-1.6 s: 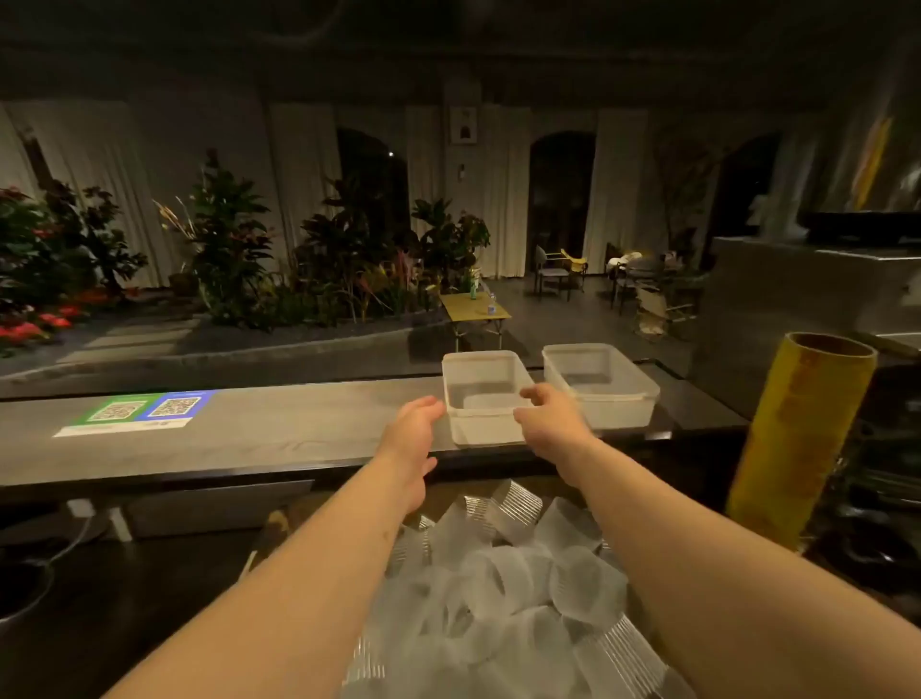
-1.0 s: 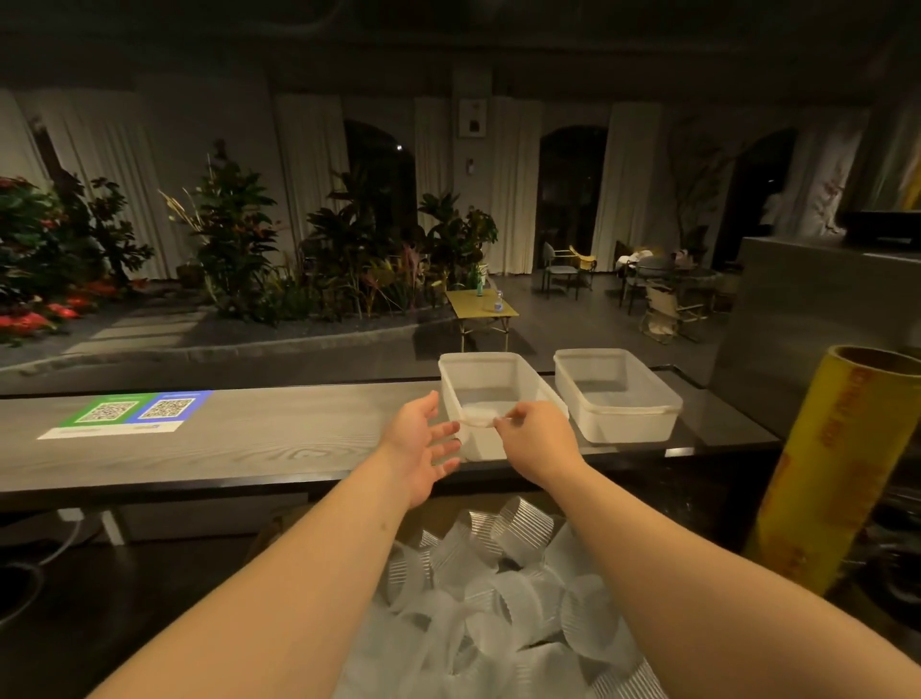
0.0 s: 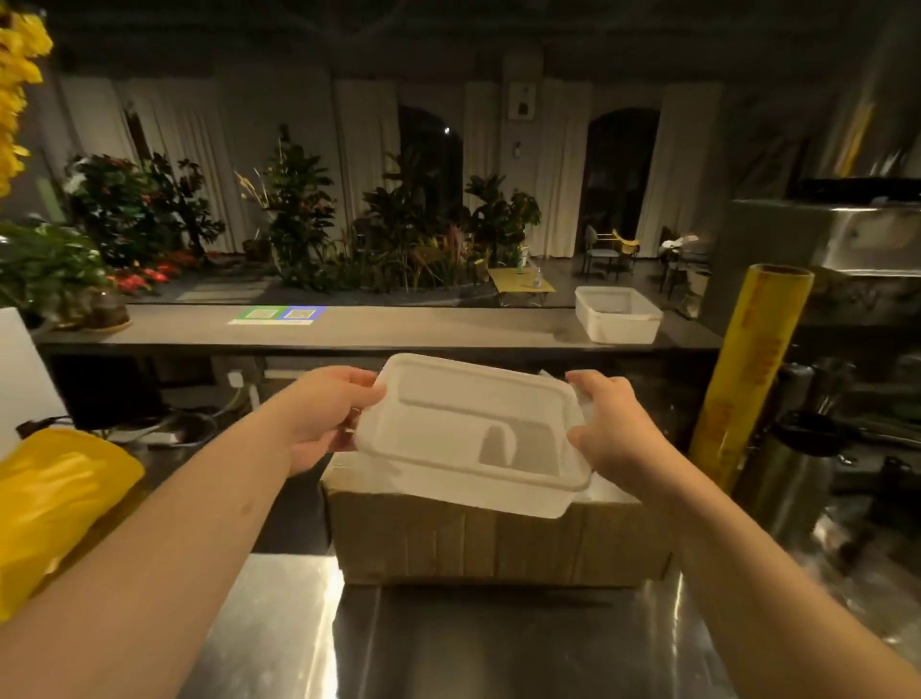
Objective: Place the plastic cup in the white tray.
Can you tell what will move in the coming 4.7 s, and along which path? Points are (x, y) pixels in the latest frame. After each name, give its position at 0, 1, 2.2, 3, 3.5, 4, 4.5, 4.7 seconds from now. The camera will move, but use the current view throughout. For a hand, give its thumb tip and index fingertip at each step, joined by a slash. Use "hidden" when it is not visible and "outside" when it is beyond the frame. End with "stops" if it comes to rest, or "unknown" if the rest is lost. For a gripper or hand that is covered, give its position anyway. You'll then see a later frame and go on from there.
white plastic tray: (475, 435) (488, 673) (461, 564) stops
stack of ribbed translucent plastic cups: hidden hidden (436, 448) (419, 453) (408, 447) (396, 454) (412, 454) (399, 452)
left hand: (384, 394)/(396, 390) (433, 637)/(420, 646) (433, 419)/(437, 408) (406, 433)/(414, 426) (415, 430)/(409, 423) (392, 434)/(385, 426) (411, 436)/(404, 433) (403, 429)/(390, 424)
right hand: (565, 430)/(563, 368) (559, 662)/(569, 620) (451, 458)/(446, 456) (461, 420)/(461, 425) (421, 448)/(418, 450) (454, 410)/(459, 416) (422, 457)/(424, 462) (446, 433)/(450, 417)

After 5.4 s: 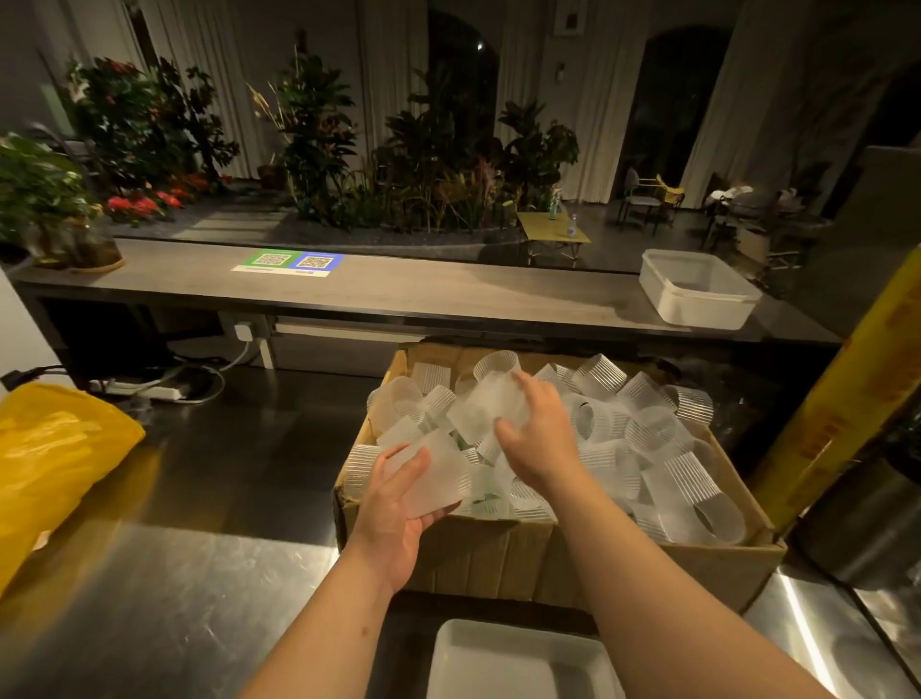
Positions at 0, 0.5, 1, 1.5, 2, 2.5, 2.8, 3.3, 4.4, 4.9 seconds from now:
stack of ribbed translucent plastic cups: (430, 473) (451, 471) (453, 478) (431, 458) (431, 462) (469, 459) (477, 453) (472, 457) (484, 463) (486, 465)
left hand: (436, 448)/(421, 432) (449, 446)/(438, 422) (454, 456)/(441, 439) (424, 441)/(410, 428) (419, 443)/(410, 432) (467, 448)/(447, 426) (482, 442)/(462, 423) (492, 450)/(461, 425) (492, 454)/(467, 431) (495, 453)/(468, 430)
right hand: (500, 416)/(512, 368) (494, 468)/(465, 456) (485, 470)/(471, 456) (485, 493)/(473, 449) (533, 439)/(528, 449) (515, 451)/(500, 446) (516, 436)/(510, 461) (515, 484)/(535, 435) (579, 450)/(589, 440) (549, 469)/(567, 429)

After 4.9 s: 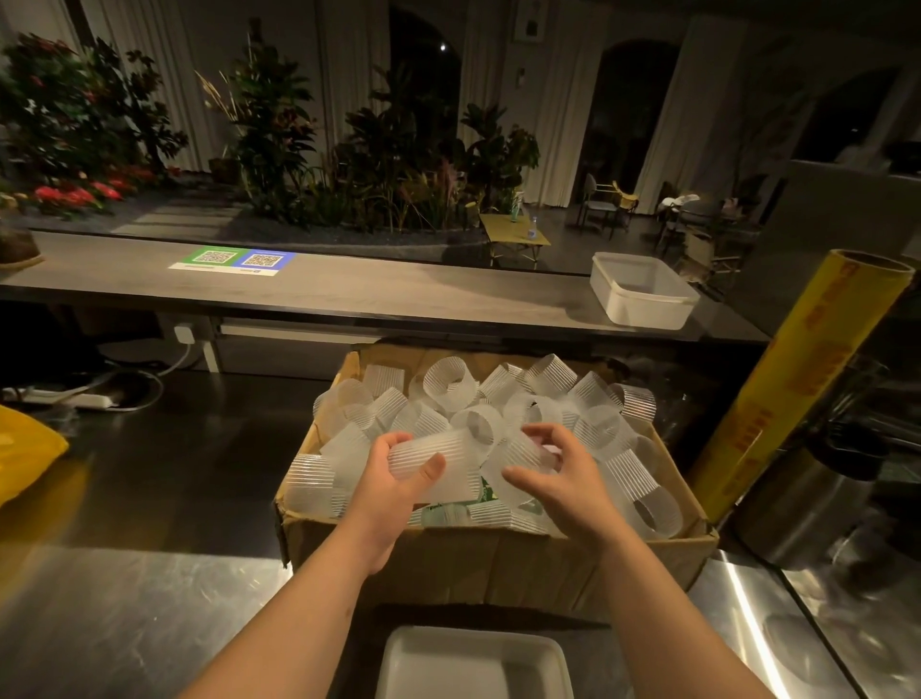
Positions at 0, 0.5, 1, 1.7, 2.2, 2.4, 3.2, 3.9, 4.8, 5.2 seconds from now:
stack of ribbed translucent plastic cups: (433, 467) (437, 468) (465, 460) (470, 461) (473, 462) (482, 459) (484, 451) (486, 454) (496, 462) (489, 466)
ribbed translucent plastic cup: (625, 477) (625, 477) (623, 473) (546, 442) hidden hidden hidden hidden hidden hidden
left hand: (442, 455)/(416, 432) (445, 459)/(419, 433) (470, 444)/(447, 428) (476, 443)/(455, 429) (474, 447)/(456, 430) (500, 495)/(467, 442) (509, 497)/(469, 430) (496, 504)/(465, 435) (494, 518)/(480, 449) (495, 515)/(473, 444)
right hand: (495, 469)/(514, 429) (446, 464)/(461, 416) (585, 465)/(645, 433) (516, 465)/(552, 414) (484, 465)/(507, 404) (500, 452)/(515, 400) (597, 461)/(596, 414) (517, 423)/(523, 398) (516, 427)/(512, 390) (503, 429)/(489, 411)

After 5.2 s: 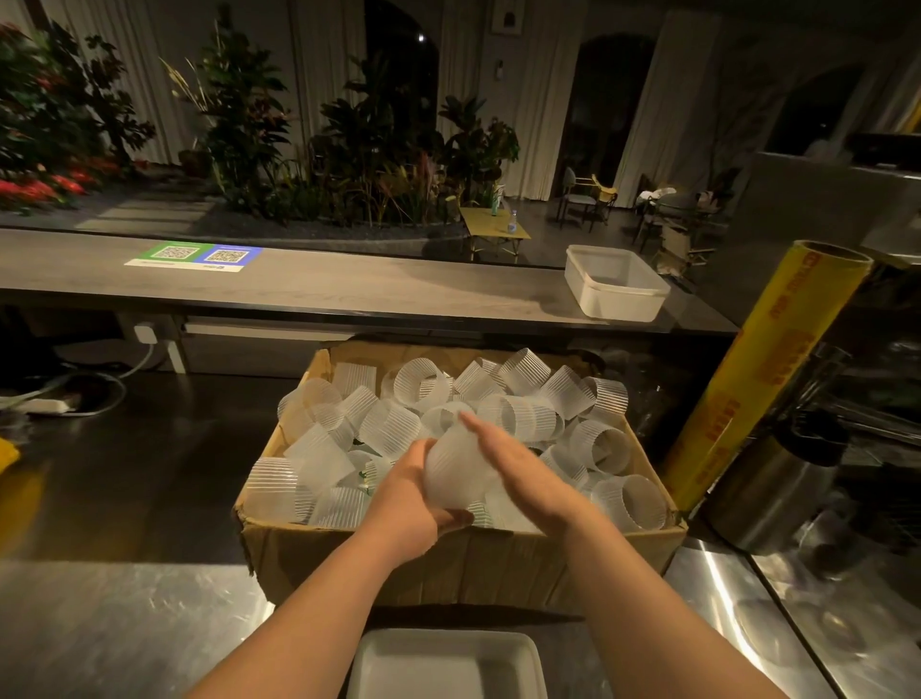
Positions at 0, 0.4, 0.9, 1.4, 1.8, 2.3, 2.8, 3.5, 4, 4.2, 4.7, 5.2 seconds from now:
ribbed translucent plastic cup: (629, 504) (629, 504) (629, 504) (629, 504) (629, 504) (620, 503) (523, 414) hidden hidden hidden hidden hidden
right hand: (471, 426)/(458, 409) (495, 508)/(536, 463) (529, 431)/(541, 400) (493, 414)/(481, 375) (453, 447)/(448, 409) (601, 515)/(611, 472) (524, 406)/(558, 376) (472, 439)/(498, 381) (553, 419)/(555, 408) (542, 495)/(570, 491) (555, 450)/(556, 429) (506, 431)/(500, 406)

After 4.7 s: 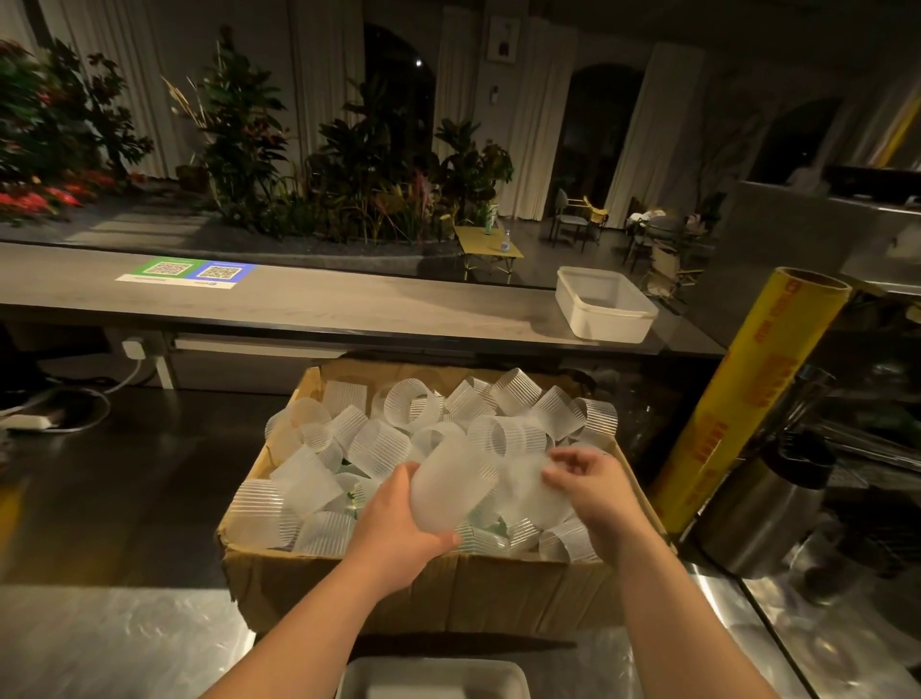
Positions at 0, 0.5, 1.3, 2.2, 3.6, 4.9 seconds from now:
right hand: (545, 471)/(546, 450) (495, 452)/(489, 428) (559, 537)/(580, 522) (498, 466)/(499, 413) (518, 444)/(507, 441) (535, 452)/(561, 433)

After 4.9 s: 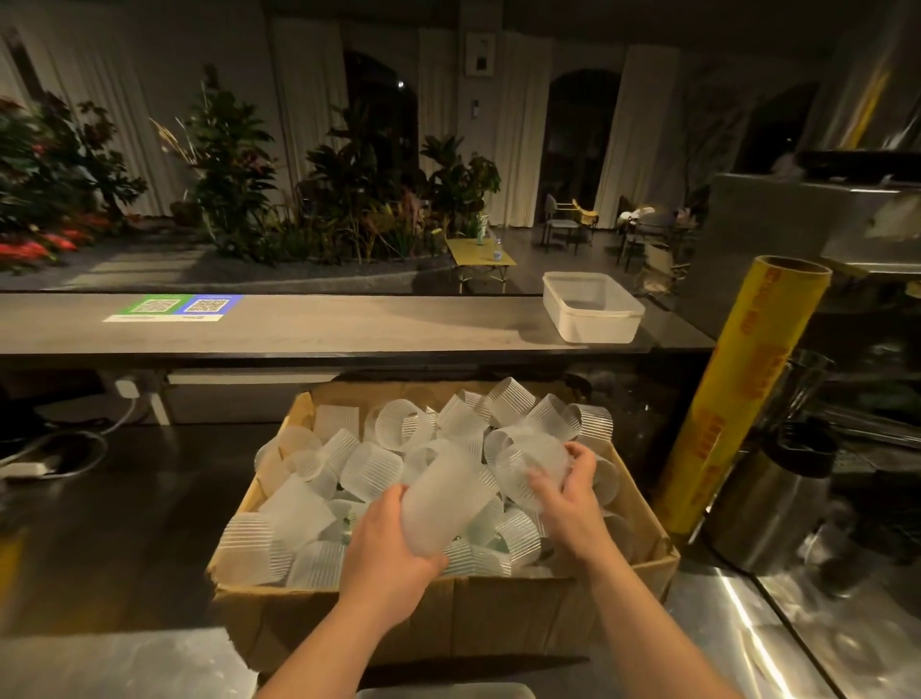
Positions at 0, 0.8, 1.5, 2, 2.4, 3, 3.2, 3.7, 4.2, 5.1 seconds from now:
stack of ribbed translucent plastic cups: (448, 497) (462, 497) (416, 487) (421, 491) stops
left hand: (450, 553)/(411, 485) (445, 549)/(416, 480) (410, 531)/(371, 471) (406, 540)/(378, 476) (403, 542)/(376, 475) (408, 530)/(369, 474) (411, 533)/(369, 474) (412, 535)/(375, 476) (405, 547)/(377, 475) (411, 537)/(374, 480)
right hand: (524, 464)/(550, 442) (515, 496)/(505, 502) (465, 494)/(497, 479) (473, 465)/(495, 413) (451, 463)/(455, 413) (435, 553)/(440, 513) (466, 562)/(437, 531) (503, 450)/(512, 422) (436, 454)/(436, 418) (477, 548)/(469, 491)

